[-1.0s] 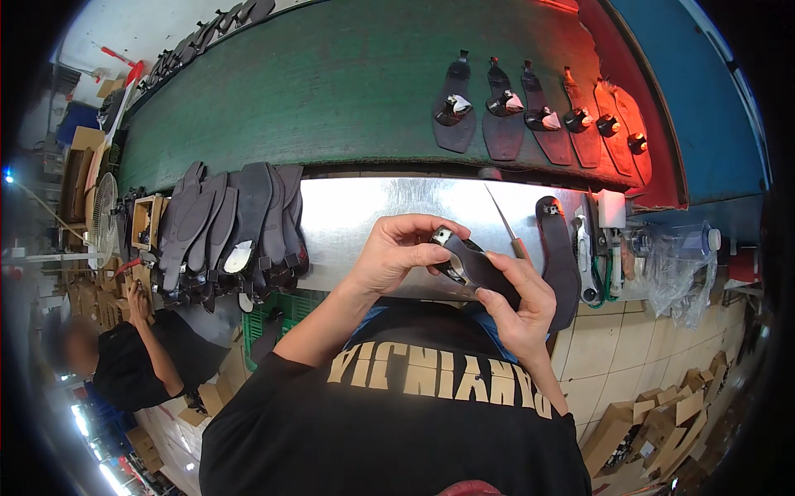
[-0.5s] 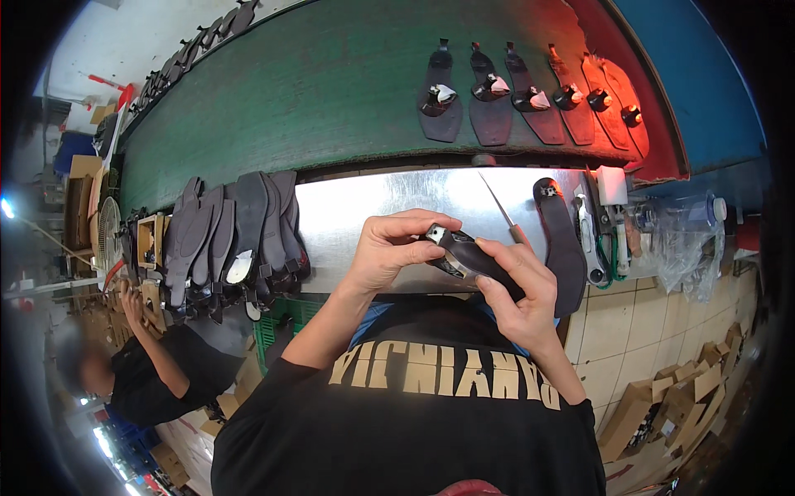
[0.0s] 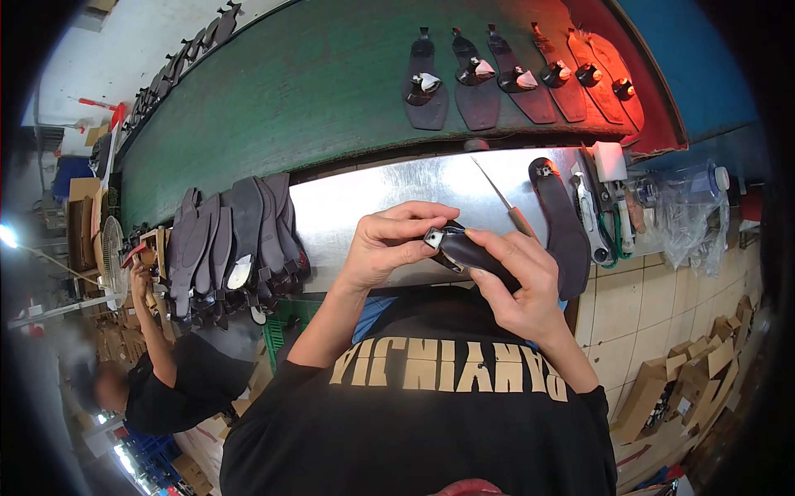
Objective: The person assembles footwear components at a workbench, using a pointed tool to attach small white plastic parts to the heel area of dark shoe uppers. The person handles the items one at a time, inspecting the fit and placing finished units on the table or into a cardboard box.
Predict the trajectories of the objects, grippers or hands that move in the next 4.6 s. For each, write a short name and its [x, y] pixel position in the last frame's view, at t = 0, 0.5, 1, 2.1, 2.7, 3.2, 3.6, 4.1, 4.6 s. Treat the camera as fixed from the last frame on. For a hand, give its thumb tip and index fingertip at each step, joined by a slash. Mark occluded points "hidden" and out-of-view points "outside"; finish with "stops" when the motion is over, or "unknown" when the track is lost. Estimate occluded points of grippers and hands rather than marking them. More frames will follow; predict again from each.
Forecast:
dark shoe sole with attached black heel: [479, 258] [481, 289] [475, 276] [485, 269] [470, 266] [474, 275] [479, 284] [413, 167] [442, 182]
pointed tool with wooden handle: [508, 206] [508, 206] [508, 206] [508, 206] [508, 206] [508, 206] [508, 206] [508, 206] [442, 256]
left hand: [430, 256]/[441, 223] [424, 276]/[448, 258] [426, 269]/[448, 241] [448, 247]/[466, 222] [440, 232]/[462, 208] [452, 250]/[472, 247] [455, 256]/[465, 256] [347, 206]/[365, 194] [394, 210]/[406, 201]
right hand: [481, 271]/[478, 234] [479, 300]/[477, 272] [471, 286]/[467, 253] [470, 282]/[474, 264] [478, 274]/[480, 258] [478, 269]/[491, 266] [473, 269]/[482, 263] [516, 208]/[524, 179] [456, 259]/[447, 218]

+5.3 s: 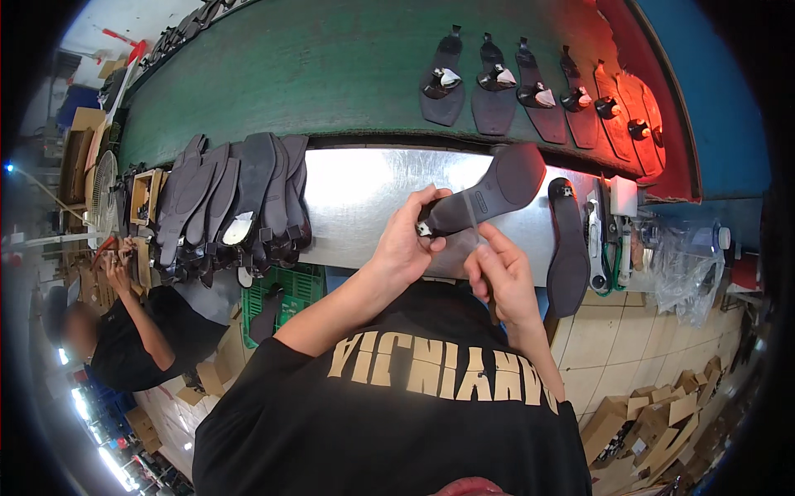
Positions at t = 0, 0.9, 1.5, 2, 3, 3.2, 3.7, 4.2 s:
dark shoe sole with attached black heel: [484, 198] [505, 219] [410, 158] [438, 156] [576, 220] [552, 250] [547, 244] [547, 244]
pointed tool with wooden handle: [482, 248] [457, 255] [459, 245] [422, 282] [454, 266] [460, 263] [423, 274] [495, 205]
dark outsole with loose black and white heel: [443, 82] [443, 82] [443, 82] [443, 82] [434, 78] [435, 73] [417, 107] [398, 95]
left hand: [425, 186]/[444, 197] [374, 171]/[428, 218] [398, 172]/[434, 201] [407, 155]/[449, 199] [436, 91]/[422, 75] [428, 83]/[422, 68] [407, 100]/[398, 86] [378, 97]/[375, 85]
right hand: [478, 247]/[468, 226] [459, 264]/[459, 258] [461, 254]/[463, 252] [445, 280]/[446, 279] [572, 252]/[581, 227] [521, 235]/[517, 225] [426, 279]/[427, 255] [479, 224]/[489, 200]

